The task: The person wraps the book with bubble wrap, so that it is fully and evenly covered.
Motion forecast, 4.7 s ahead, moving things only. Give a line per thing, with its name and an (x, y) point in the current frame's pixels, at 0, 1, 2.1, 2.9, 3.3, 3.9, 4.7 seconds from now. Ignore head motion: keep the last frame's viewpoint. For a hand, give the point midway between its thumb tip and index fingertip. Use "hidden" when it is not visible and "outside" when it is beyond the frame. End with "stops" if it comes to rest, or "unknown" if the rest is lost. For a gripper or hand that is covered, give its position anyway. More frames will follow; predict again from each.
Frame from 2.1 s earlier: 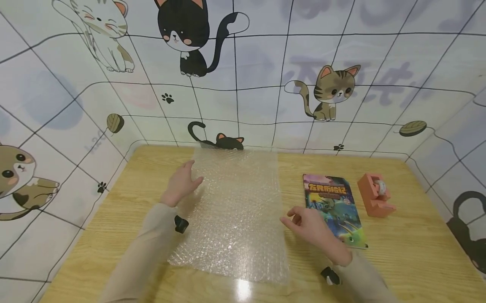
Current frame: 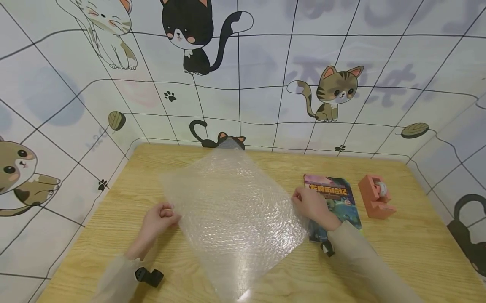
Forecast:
left hand: (179, 213) (170, 208) (199, 198) (199, 203) (199, 203) (200, 195) (280, 190)
right hand: (296, 199) (299, 187) (350, 216) (352, 226) (354, 220) (355, 220) (354, 224)

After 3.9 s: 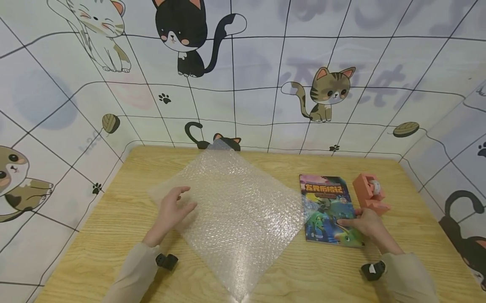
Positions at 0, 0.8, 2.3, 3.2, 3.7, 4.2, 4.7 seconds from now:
colorful paperback book: (329, 209) (329, 209) (329, 208) (336, 205) (343, 202) (329, 196) (298, 189)
left hand: (196, 197) (275, 190) (312, 180) (316, 175) (321, 169) (307, 161) (275, 157)
right hand: (350, 218) (349, 222) (350, 220) (356, 214) (361, 208) (353, 201) (323, 192)

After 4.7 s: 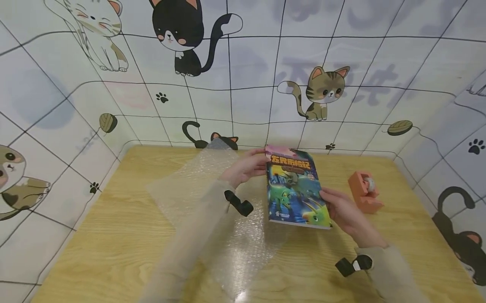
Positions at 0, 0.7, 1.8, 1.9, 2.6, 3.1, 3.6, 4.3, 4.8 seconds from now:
colorful paperback book: (295, 186) (251, 187) (228, 203) (228, 204) stops
left hand: (272, 155) (229, 161) (207, 180) (207, 181) (208, 185) (212, 191) (214, 206) stops
right hand: (320, 190) (276, 190) (254, 205) (254, 205) (253, 208) (253, 209) (255, 209) (242, 273) (242, 280)

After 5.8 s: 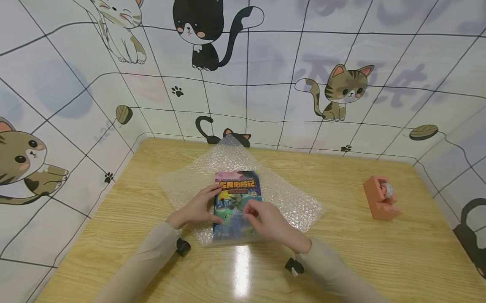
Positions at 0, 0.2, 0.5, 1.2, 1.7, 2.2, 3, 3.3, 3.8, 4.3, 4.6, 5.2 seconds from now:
right hand: (247, 217) (247, 212) (249, 207) (247, 208) (248, 182) (248, 157) (246, 156) (245, 163) (248, 178) (248, 184) stops

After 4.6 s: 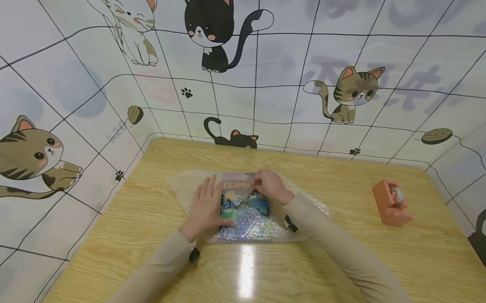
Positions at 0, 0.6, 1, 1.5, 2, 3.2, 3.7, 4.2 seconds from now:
right hand: (256, 187) (256, 188) (259, 189) (279, 188) (308, 197) (309, 195) (280, 187) (250, 193)

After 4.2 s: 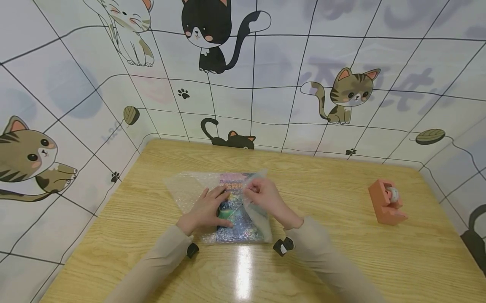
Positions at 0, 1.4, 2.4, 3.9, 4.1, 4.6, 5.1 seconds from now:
left hand: (235, 208) (236, 209) (235, 214) (178, 192) (182, 189) (205, 178) (234, 180)
right hand: (248, 194) (238, 210) (250, 211) (250, 212) unknown

